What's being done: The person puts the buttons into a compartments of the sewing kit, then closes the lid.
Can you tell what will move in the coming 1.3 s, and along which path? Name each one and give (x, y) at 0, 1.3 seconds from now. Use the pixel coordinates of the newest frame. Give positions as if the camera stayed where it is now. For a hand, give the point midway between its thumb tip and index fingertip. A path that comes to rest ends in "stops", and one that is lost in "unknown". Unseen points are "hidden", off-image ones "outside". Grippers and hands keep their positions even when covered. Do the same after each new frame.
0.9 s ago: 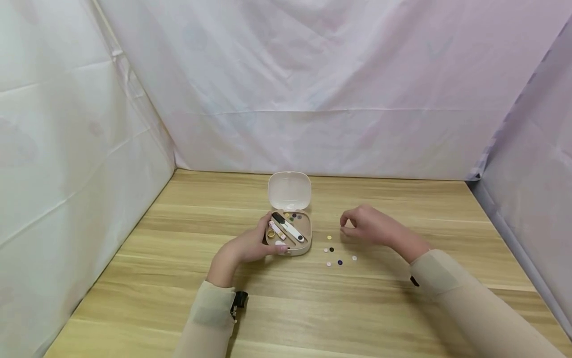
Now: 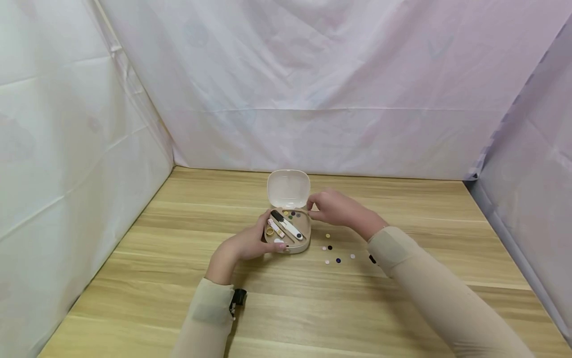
right hand: (310, 214) (294, 221)

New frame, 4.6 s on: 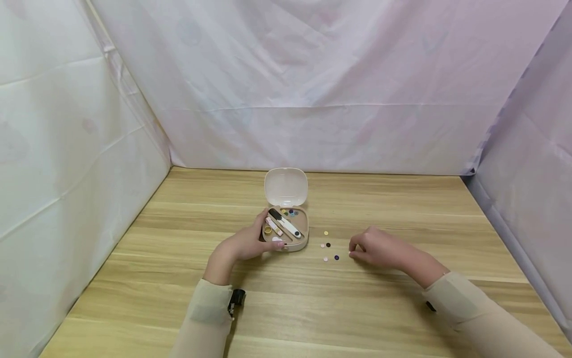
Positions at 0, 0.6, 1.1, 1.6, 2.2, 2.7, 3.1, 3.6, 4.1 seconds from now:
white button: (350, 253) (349, 253) (348, 252) (347, 249) (339, 232) (314, 222) (296, 213) hidden hidden
right hand: (352, 257) (353, 257) (351, 255) (351, 253) (341, 235) (316, 225) (298, 216) (293, 218) (291, 219)

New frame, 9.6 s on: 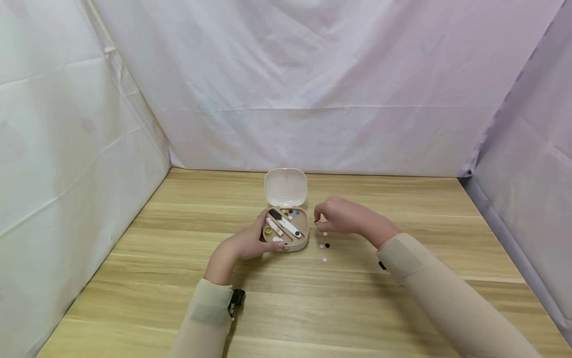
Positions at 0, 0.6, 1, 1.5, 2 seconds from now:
navy blue button: (316, 221) (300, 215) (296, 219) stops
right hand: (320, 225) (303, 221) (297, 224) (297, 224) (308, 229)

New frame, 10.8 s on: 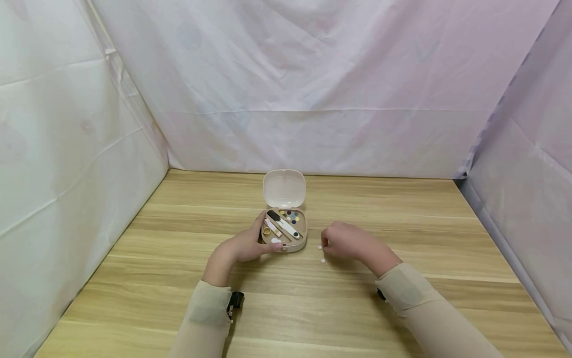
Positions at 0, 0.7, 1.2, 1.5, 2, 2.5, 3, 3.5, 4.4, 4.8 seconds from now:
black button: (324, 246) (323, 246) (323, 244) (323, 241) (320, 233) (315, 227) (311, 224) (303, 223) (299, 225) (299, 226)
right hand: (327, 251) (326, 252) (326, 249) (325, 246) (324, 236) (319, 229) (314, 227) (305, 227) stops

